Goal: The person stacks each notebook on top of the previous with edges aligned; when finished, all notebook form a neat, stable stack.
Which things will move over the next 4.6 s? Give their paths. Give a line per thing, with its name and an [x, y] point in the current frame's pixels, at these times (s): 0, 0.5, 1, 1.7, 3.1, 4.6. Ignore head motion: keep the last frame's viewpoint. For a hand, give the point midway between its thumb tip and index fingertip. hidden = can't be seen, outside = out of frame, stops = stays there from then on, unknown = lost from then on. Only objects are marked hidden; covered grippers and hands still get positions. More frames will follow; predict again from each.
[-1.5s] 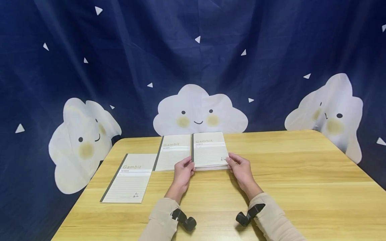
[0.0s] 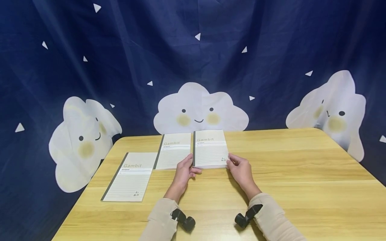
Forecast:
left hand: [190, 157] [191, 158] [191, 158] [192, 159] [187, 158] [107, 169]
right hand: [228, 158] [227, 158] [228, 159] [228, 159] [228, 154] [166, 176]

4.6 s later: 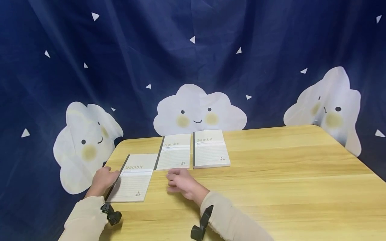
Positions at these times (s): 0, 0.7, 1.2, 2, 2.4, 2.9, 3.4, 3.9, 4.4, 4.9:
cream Gambit notebook with dark spine: [133, 177] [134, 177] [134, 177] [134, 177] [134, 177] [134, 176] [133, 176] [134, 172] [146, 164] [161, 158]
left hand: [109, 171] [113, 178] [115, 180] [115, 179] [113, 179] [114, 179] [112, 181] [114, 176] [126, 168] [141, 161]
right hand: [166, 175] [144, 178] [143, 178] [146, 177] [145, 179] [146, 182] [146, 183] [151, 178] [163, 172] [178, 164]

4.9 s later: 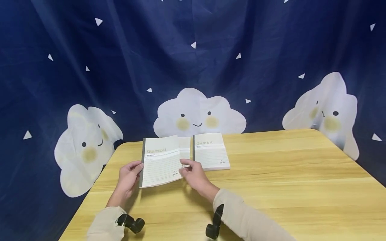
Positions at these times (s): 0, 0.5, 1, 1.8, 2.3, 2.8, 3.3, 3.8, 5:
cream Gambit notebook with dark spine: [161, 161] [178, 157] [191, 154] [205, 149] [209, 147] [209, 148] stops
left hand: [142, 164] [159, 161] [172, 158] [186, 155] [190, 158] [192, 160] stops
right hand: [178, 166] [195, 161] [209, 159] [223, 154] [225, 152] [226, 154] [226, 155] stops

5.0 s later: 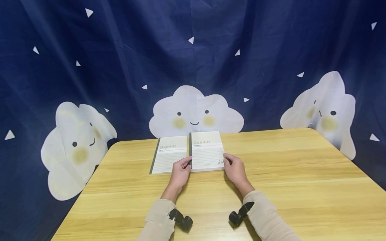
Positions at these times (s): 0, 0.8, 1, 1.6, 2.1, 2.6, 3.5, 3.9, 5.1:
left hand: [190, 162] [185, 159] [178, 156] [159, 157] [154, 158] [153, 158] [150, 162] [150, 165] [149, 167]
right hand: [224, 157] [227, 152] [223, 149] [194, 154] [176, 158] [174, 158] [177, 159] [176, 160] [173, 161]

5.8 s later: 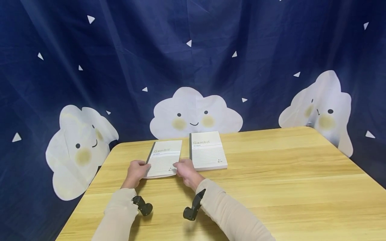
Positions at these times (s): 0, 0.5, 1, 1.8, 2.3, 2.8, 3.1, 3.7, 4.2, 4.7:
cream Gambit notebook with dark spine: [163, 158] [162, 159] [161, 158] [172, 152] [188, 148] [202, 146] [206, 147] stops
left hand: [145, 165] [142, 166] [141, 165] [154, 159] [170, 156] [184, 155] [189, 155] stops
right hand: [171, 166] [173, 166] [174, 169] [188, 157] [204, 152] [219, 151] [222, 152] [223, 153] stops

